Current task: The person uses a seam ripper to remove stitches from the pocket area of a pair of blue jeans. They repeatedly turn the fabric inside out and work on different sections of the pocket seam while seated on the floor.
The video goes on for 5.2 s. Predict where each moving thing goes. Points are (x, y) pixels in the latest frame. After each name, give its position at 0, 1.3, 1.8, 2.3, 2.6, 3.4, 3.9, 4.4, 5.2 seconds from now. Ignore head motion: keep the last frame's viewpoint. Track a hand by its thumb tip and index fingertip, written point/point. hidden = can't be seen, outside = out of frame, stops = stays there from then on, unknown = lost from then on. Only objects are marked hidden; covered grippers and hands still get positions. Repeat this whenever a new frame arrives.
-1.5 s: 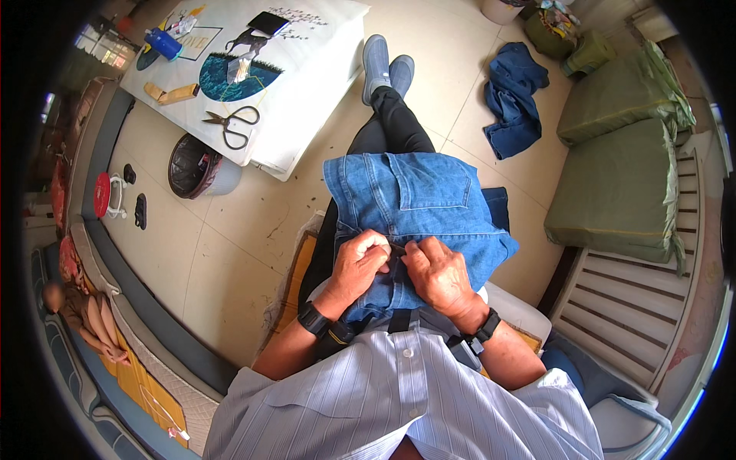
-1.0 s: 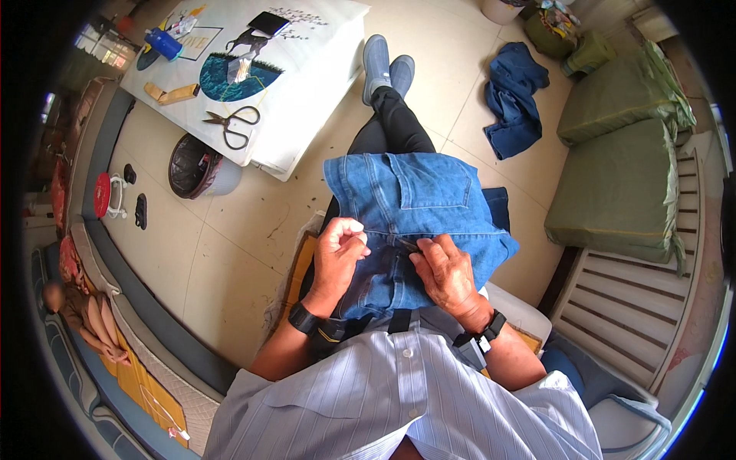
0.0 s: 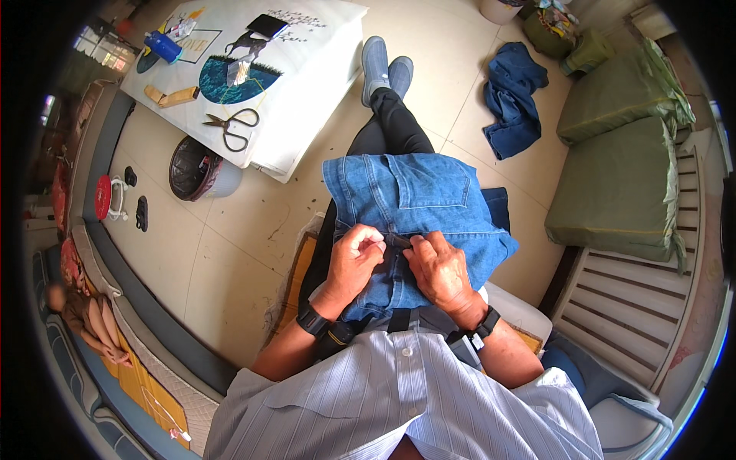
light blue jeans: (415, 215) (404, 223) (404, 226) (397, 224) (398, 223) (401, 213) (399, 213) (386, 219) (395, 206)
small black thread snips: (398, 242) (435, 236) (440, 236) (440, 234) (472, 221) (495, 213) (493, 200) (515, 195) (421, 239)
left hand: (382, 245)/(380, 241) (341, 239)/(342, 233) (334, 232)/(337, 228) (336, 247)/(340, 238) (333, 222)/(326, 227) (320, 217)/(324, 212) (324, 262)/(337, 245) (258, 232)/(261, 237) (375, 253)/(376, 232)
right hand: (408, 256)/(415, 242) (440, 237)/(433, 237) (444, 237)/(438, 235) (447, 235)/(439, 234) (478, 223)/(467, 222) (496, 217)/(493, 215) (492, 209)/(497, 204) (509, 199)/(515, 196) (430, 252)/(434, 237)

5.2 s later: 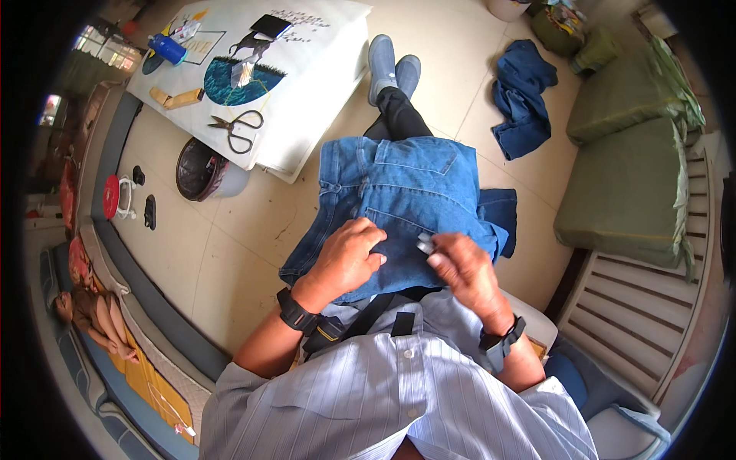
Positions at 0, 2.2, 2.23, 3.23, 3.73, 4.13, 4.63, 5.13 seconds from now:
light blue jeans: (400, 209) (407, 211) (407, 212) (403, 214) (411, 211) (410, 191) stops
small black thread snips: (425, 244) (483, 248) (482, 248) (502, 216) (497, 191) (498, 165) (517, 178) (457, 234)
left hand: (379, 257)/(381, 236) (385, 235)/(390, 223) (388, 240)/(394, 228) (371, 264)/(360, 228) (344, 248)/(342, 235) (346, 204)/(344, 194) (362, 240)/(364, 224) (364, 222)/(361, 223)
right hand: (434, 258)/(439, 242) (486, 244)/(480, 241) (484, 245)/(479, 242) (500, 227)/(505, 219) (495, 197)/(503, 192) (492, 168)/(500, 168) (512, 185)/(515, 183) (458, 237)/(451, 233)

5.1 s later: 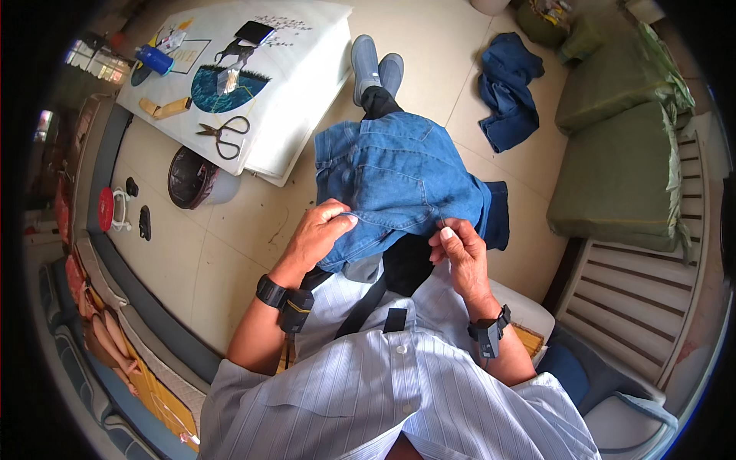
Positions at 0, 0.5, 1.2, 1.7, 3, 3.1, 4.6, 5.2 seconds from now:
light blue jeans: (398, 187) (393, 188) (402, 170) (466, 190) (388, 214) stops
small black thread snips: (444, 228) (445, 234) (464, 231) (588, 180) (494, 229) (494, 229) (396, 295) (390, 296)
left hand: (351, 221)/(348, 222) (356, 260)/(349, 248) (391, 214)/(386, 204) (344, 194)/(352, 180) (359, 297)/(353, 297) (359, 296)/(353, 296) (353, 289)/(350, 292) (354, 291)/(351, 291)
right hand: (445, 230)/(438, 227) (425, 238)/(433, 224) (452, 229)/(456, 223) (570, 188)/(572, 197) (478, 241)/(482, 244) (478, 241)/(482, 244) (408, 294)/(397, 305) (401, 292)/(389, 302)

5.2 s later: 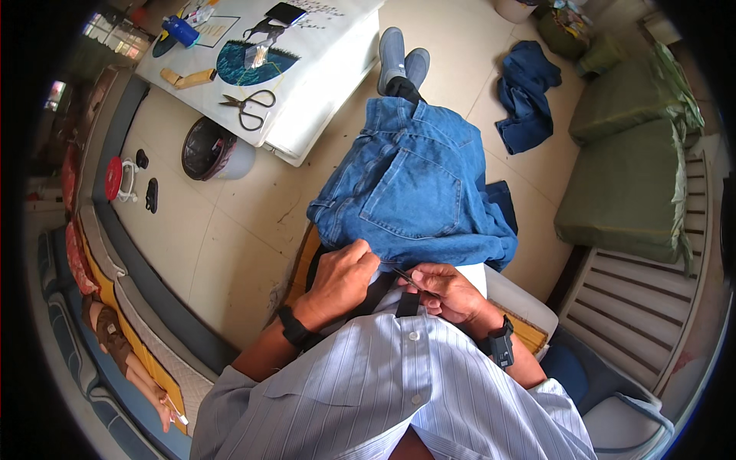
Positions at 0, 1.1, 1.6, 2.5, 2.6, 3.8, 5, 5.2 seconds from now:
light blue jeans: (412, 194) (412, 194) (413, 195) (414, 192) (414, 192) (420, 185) (430, 183) (429, 183)
small black thread snips: (405, 276) (395, 274) (394, 273) (422, 265) (422, 265) (426, 257) (439, 246) (439, 246)
left hand: (370, 267)/(367, 267) (373, 271)/(375, 262) (372, 271)/(372, 265) (383, 248)/(389, 256) (388, 250)/(393, 252) (405, 246)/(412, 237) (421, 243)/(426, 227) (421, 244)/(427, 228)
right hand: (417, 272)/(404, 282) (406, 269)/(394, 278) (405, 273)/(395, 279) (430, 274)/(426, 265) (425, 280)/(427, 266) (429, 277)/(436, 257) (436, 265)/(445, 247) (436, 264)/(445, 247)

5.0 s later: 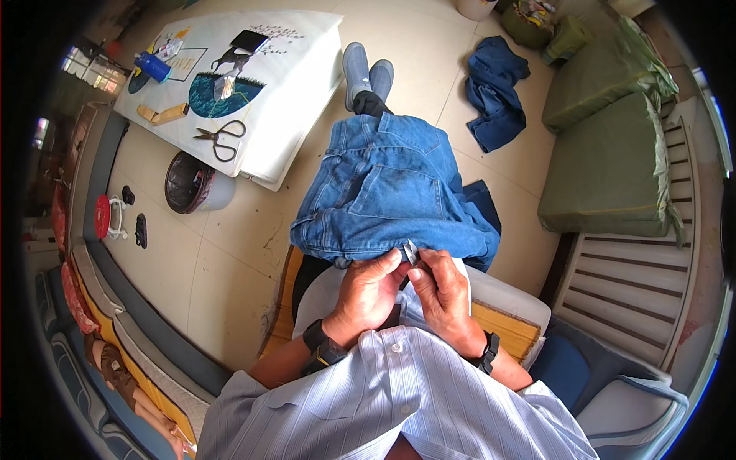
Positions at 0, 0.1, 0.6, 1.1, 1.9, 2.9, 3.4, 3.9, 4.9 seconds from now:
small black thread snips: (412, 254) (411, 254) (412, 253) (411, 252) (437, 254) (450, 249) (423, 257) (435, 250) (432, 232)
right hand: (411, 273)/(418, 255) (410, 273)/(417, 254) (410, 272)/(417, 254) (410, 272)/(417, 253) (436, 267)/(439, 263) (443, 257)/(447, 249) (427, 266)/(431, 258) (433, 262)/(439, 256) (427, 243)/(428, 233)

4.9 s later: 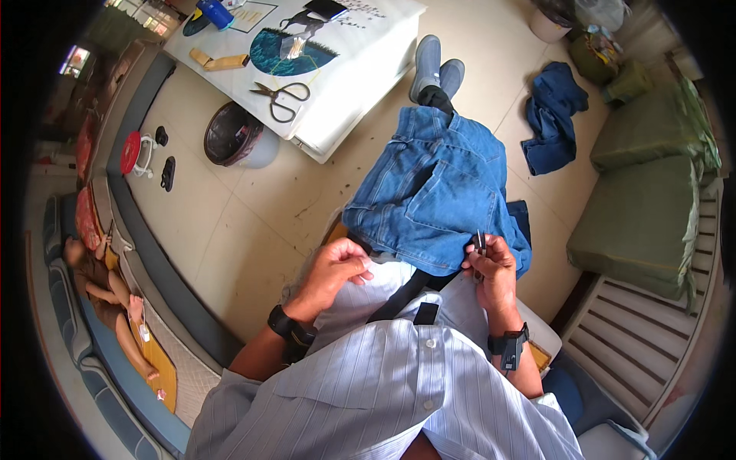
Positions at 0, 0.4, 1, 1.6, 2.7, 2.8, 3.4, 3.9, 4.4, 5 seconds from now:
small black thread snips: (480, 243) (488, 240) (465, 229) (468, 222) (410, 258) (410, 258) (411, 259) (408, 260) (417, 299) hidden
left hand: (369, 264)/(368, 261) (390, 255)/(388, 238) (402, 229)/(403, 217) (402, 226)/(399, 225) (398, 246)/(396, 240) (399, 247)/(396, 240) (399, 247)/(395, 241) (398, 249)/(396, 244) (333, 234)/(332, 230) (404, 229)/(400, 218)
right hand: (472, 252)/(475, 242) (473, 251)/(476, 239) (446, 234)/(449, 227) (452, 231)/(452, 225) (421, 269)/(403, 272) (420, 268)/(403, 271) (419, 268)/(403, 271) (418, 267)/(401, 272) (445, 289)/(432, 278) (437, 261)/(437, 262)

